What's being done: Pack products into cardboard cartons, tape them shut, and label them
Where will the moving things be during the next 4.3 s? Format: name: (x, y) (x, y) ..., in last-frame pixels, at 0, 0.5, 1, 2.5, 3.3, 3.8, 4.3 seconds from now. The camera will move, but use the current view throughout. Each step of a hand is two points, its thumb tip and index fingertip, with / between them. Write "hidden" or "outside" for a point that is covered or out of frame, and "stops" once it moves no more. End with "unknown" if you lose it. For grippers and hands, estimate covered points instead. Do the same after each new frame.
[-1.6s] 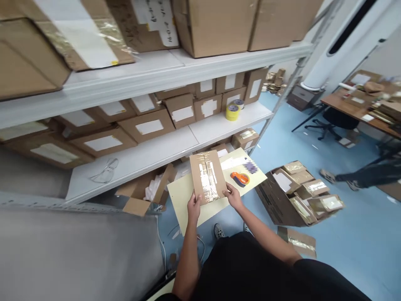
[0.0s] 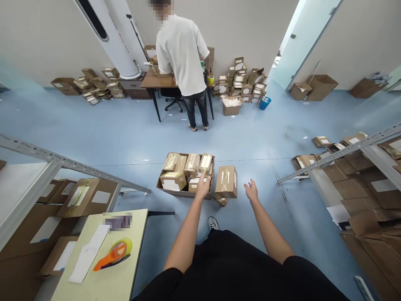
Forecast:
small taped cardboard carton: (226, 181) (242, 183) (242, 183) hidden hidden hidden hidden
orange tape dispenser with yellow tape: (115, 254) (115, 254) (115, 254) (115, 257) outside outside outside
left hand: (210, 176)/(207, 171) (190, 187)/(187, 182) (116, 250)/(113, 242) outside outside outside unknown
right hand: (244, 183)/(249, 179) (213, 176)/(214, 166) (132, 232)/(132, 218) (118, 266)/(117, 260) outside outside outside

